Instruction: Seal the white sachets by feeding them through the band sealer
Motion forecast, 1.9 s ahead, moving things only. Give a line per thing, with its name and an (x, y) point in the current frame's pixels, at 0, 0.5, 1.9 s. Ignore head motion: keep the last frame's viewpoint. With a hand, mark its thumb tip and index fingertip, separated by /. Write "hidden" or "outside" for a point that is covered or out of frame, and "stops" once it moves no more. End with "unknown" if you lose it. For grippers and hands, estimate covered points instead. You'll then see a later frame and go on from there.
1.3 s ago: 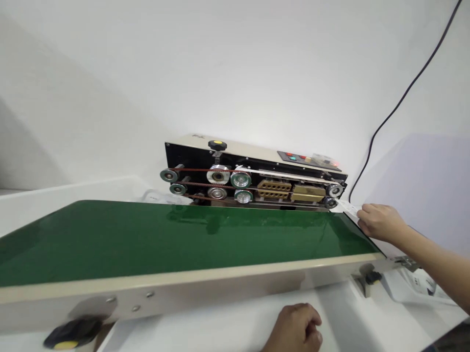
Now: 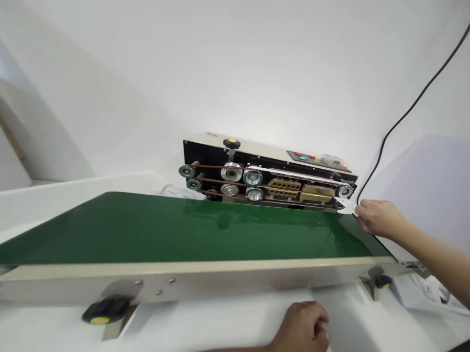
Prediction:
white sachet: (347, 205) (354, 205) (323, 201)
right hand: (361, 215)/(365, 217) (366, 212)/(368, 216) (335, 203)/(341, 209)

